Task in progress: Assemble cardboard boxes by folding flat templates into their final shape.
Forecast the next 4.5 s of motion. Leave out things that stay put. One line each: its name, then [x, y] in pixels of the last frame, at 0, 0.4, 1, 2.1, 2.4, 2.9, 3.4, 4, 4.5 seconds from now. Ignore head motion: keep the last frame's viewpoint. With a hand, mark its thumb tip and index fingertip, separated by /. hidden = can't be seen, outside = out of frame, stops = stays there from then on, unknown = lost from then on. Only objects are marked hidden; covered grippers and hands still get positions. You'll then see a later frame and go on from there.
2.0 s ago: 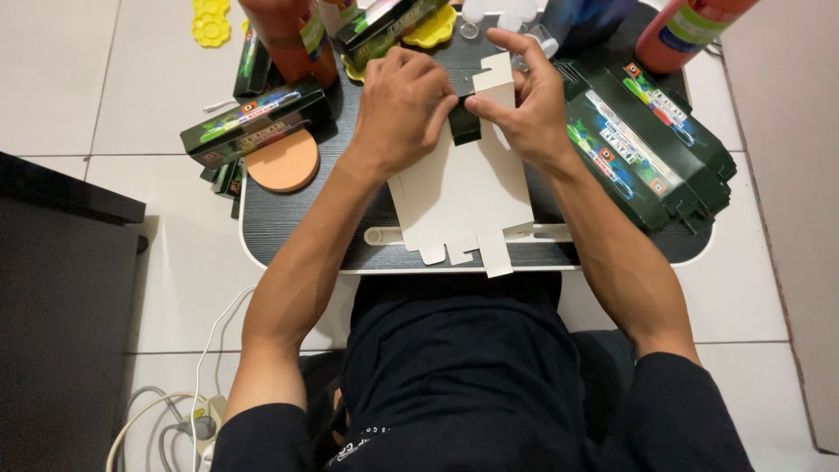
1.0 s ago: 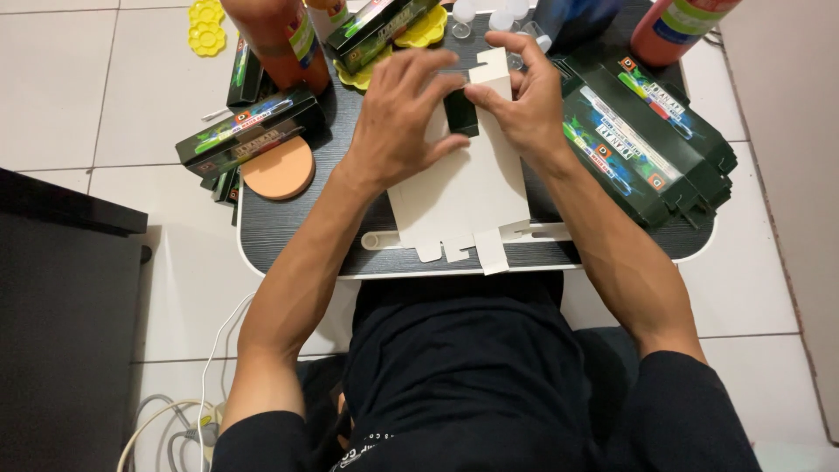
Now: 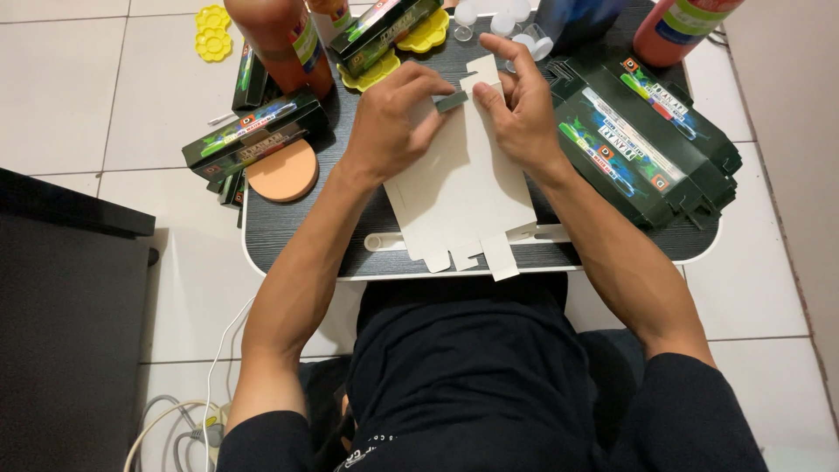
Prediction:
left hand: [449, 104]/[451, 91] [442, 81]/[436, 86] [454, 93]/[449, 97] [455, 81]/[442, 56] [450, 82]/[446, 83] [451, 85]/[449, 84] [436, 68]/[416, 32] [450, 98]/[433, 48] [449, 93]/[439, 96]
right hand: [475, 82]/[480, 40] [479, 84]/[481, 42] [464, 81]/[469, 91] [467, 97]/[500, 22] [463, 101]/[494, 26] [457, 107]/[484, 33] [465, 105]/[490, 30] [479, 87]/[495, 44] [479, 84]/[500, 39]

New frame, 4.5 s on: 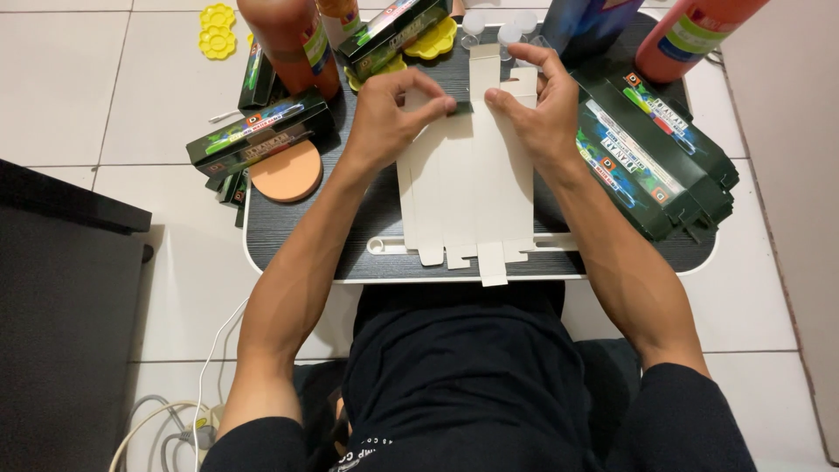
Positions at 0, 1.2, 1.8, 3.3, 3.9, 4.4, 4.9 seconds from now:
dark green cardboard box template with white inside: [465, 174] [469, 176] [465, 173] [470, 187] [465, 182] [466, 174] [470, 156]
left hand: [456, 100]/[446, 103] [451, 118]/[446, 108] [463, 142]/[452, 98] [462, 124]/[447, 131] [455, 119]/[438, 127] [450, 122]/[434, 109] [443, 92]/[438, 80]
right hand: [485, 93]/[507, 50] [480, 94]/[507, 43] [478, 91]/[509, 40] [470, 107]/[490, 52] [476, 99]/[501, 45] [484, 90]/[512, 38] [503, 71]/[536, 32]

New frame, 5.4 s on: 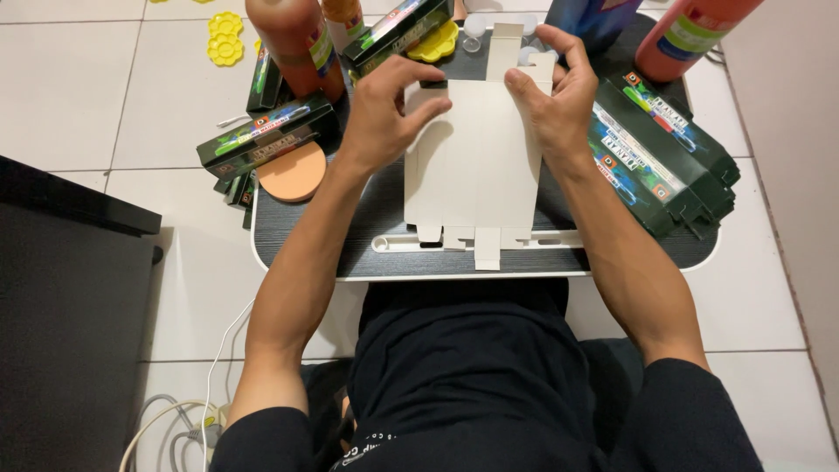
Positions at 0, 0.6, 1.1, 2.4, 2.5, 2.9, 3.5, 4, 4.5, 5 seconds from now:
dark green cardboard box template with white inside: [472, 155] [473, 157] [471, 156] [458, 127] [463, 125] [456, 101] [468, 125] [471, 126] [478, 118] [488, 141]
left hand: [452, 101]/[442, 77] [435, 88]/[430, 89] [433, 82]/[429, 96] [404, 72]/[395, 42] [411, 78]/[400, 40] [407, 90]/[417, 63] [466, 102]/[449, 45] [480, 104]/[466, 52] [448, 108]/[445, 74] [438, 82]/[450, 50]
right hand: [507, 71]/[537, 32] [507, 71]/[541, 26] [504, 74]/[536, 28] [485, 96]/[504, 62] [490, 93]/[510, 63] [491, 90]/[500, 55] [498, 101]/[478, 58] [494, 114]/[485, 55] [497, 77]/[512, 60] [492, 111]/[507, 56]

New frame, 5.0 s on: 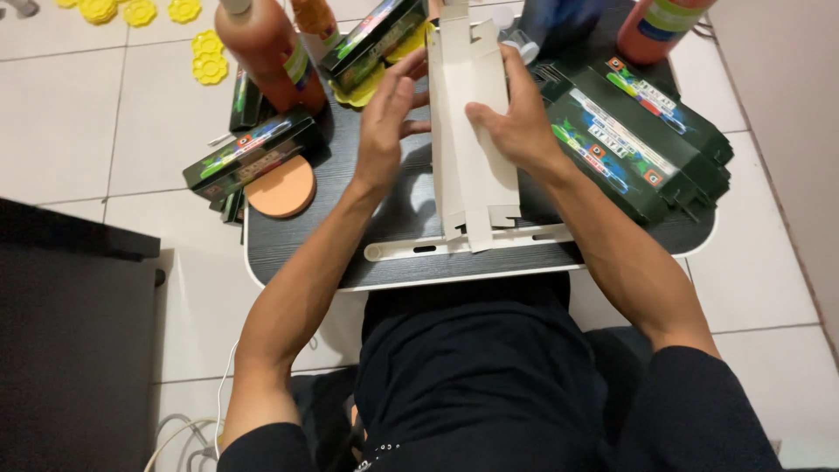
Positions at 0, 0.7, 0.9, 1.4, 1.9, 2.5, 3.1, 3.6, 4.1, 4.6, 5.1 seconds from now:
dark green cardboard box template with white inside: [469, 138] [468, 144] [468, 143] [461, 149] [464, 164] [475, 164] [483, 159] [475, 163] [496, 132] [461, 103] [446, 54]
left hand: [409, 84]/[422, 49] [433, 107]/[420, 57] [430, 102]/[423, 60] [384, 97]/[426, 61] [423, 98]/[437, 71] [431, 97]/[432, 67] [441, 98]/[418, 52] [437, 97]/[398, 52] [433, 97]/[425, 68] [434, 124]/[419, 103] [424, 110]/[426, 103]
right hand: [471, 107]/[481, 51] [464, 63]/[479, 44] [456, 58]/[476, 44] [456, 65]/[453, 54] [475, 78]/[452, 56] [436, 89]/[435, 71] [453, 77]/[443, 74] [449, 82]/[440, 71] [505, 36]/[485, 76] [488, 89]/[498, 91] [502, 75]/[476, 96]

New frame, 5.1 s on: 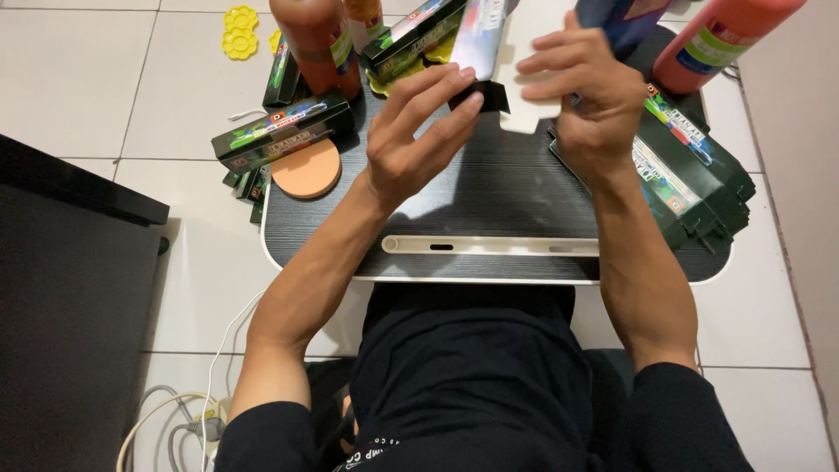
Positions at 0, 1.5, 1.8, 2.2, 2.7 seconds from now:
dark green cardboard box template with white inside: [505, 52] [492, 56] [493, 56] [481, 57] [482, 60]
left hand: [474, 105]/[480, 97] [476, 118]/[489, 105] [484, 113]/[464, 71] [475, 94]/[476, 94] [483, 106]/[475, 102]
right hand: [553, 82]/[527, 99] [478, 115]/[491, 116] [490, 94]/[504, 104] [478, 99]/[492, 103] [481, 103]/[495, 115]

